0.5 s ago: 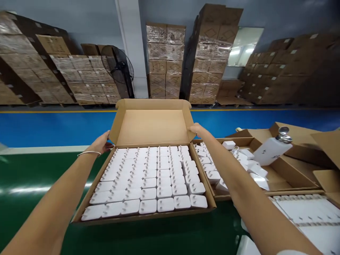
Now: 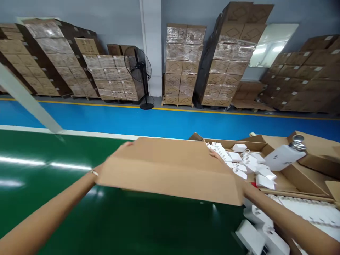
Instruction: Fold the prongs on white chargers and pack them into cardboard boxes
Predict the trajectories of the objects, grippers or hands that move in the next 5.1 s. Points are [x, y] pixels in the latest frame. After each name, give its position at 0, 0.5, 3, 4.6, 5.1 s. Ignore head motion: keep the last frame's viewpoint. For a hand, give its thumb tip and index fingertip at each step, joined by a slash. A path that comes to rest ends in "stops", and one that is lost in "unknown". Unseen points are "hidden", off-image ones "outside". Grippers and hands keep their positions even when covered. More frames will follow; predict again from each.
cardboard box filled with chargers: [170, 171] [174, 181] hidden hidden hidden
left hand: [124, 156]/[124, 155] [136, 166]/[136, 170] unknown

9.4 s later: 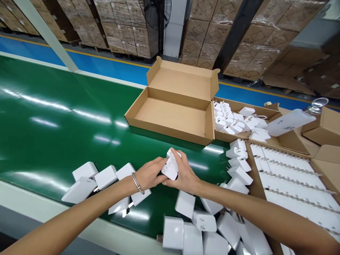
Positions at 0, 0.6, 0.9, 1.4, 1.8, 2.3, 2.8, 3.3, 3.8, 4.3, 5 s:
bunch of white chargers: [171, 165] [149, 159] [152, 158] [163, 118] [151, 100] [152, 92] stops
bunch of white chargers: hidden hidden hidden hidden hidden hidden [119, 183] [149, 172] [144, 176] [145, 162] [154, 162]
left hand: [164, 175]/[170, 165] [137, 176]/[122, 141] [76, 125]/[96, 126] [103, 121]/[103, 113] [113, 145]/[116, 137] [110, 195]/[121, 181] [126, 184]/[130, 166] [152, 177]/[148, 156] [146, 182]/[153, 166] [149, 174]/[140, 152] [154, 176]/[145, 152]
right hand: [166, 187]/[173, 149] [145, 147]/[121, 156] [142, 145]/[119, 154] [159, 102]/[147, 103] [145, 105]/[148, 87] [139, 108]/[142, 101] [165, 185]/[147, 173] [158, 165]/[158, 159] [174, 155]/[169, 151] [155, 148]/[154, 151] [155, 157]/[152, 139]

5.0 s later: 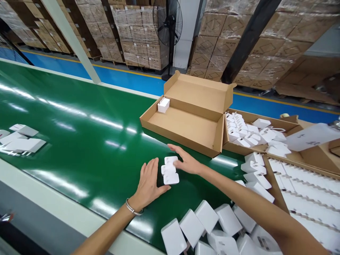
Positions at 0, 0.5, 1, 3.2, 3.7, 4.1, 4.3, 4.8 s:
bunch of white chargers: [170, 171] [178, 164] [164, 167] [158, 109] stops
white charger: hidden hidden hidden [193, 189] [187, 191] [182, 192] [179, 193] [203, 186]
pair of white chargers: hidden hidden hidden [256, 167] [252, 168] [199, 170] [191, 169] [206, 174]
white charger: hidden hidden hidden hidden hidden [265, 160] [265, 160] [256, 159]
left hand: [167, 184]/[160, 159] [178, 192]/[169, 159] [161, 179]/[144, 148] [196, 187]/[197, 177] unknown
right hand: [171, 165]/[167, 147] [186, 160]/[170, 153] [169, 158]/[152, 165] [255, 174]/[252, 160] [266, 182]/[242, 164] [199, 177]/[197, 159] [209, 164]/[212, 158] [260, 160]/[257, 148]

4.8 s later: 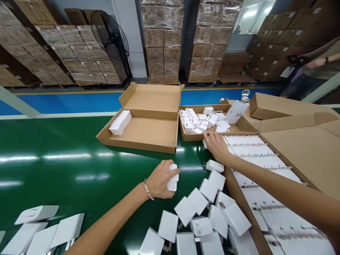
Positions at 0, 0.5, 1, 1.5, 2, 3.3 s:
white charger: [172, 184] [122, 191] [131, 194] [133, 202] hidden hidden
pair of white chargers: [174, 172] [125, 179] [133, 179] [133, 179] hidden hidden
white charger: [206, 143] [172, 165] [131, 167] [138, 170] [150, 162] [102, 162]
left hand: [172, 193]/[182, 172] [124, 195]/[131, 172] [126, 201]/[129, 193] [128, 215]/[132, 190] [147, 177]/[139, 158] [97, 168]/[98, 151]
right hand: [211, 142]/[206, 133] [181, 171]/[174, 163] [148, 173]/[124, 164] [147, 173]/[137, 166] [159, 159]/[147, 166] [98, 151]/[102, 162]

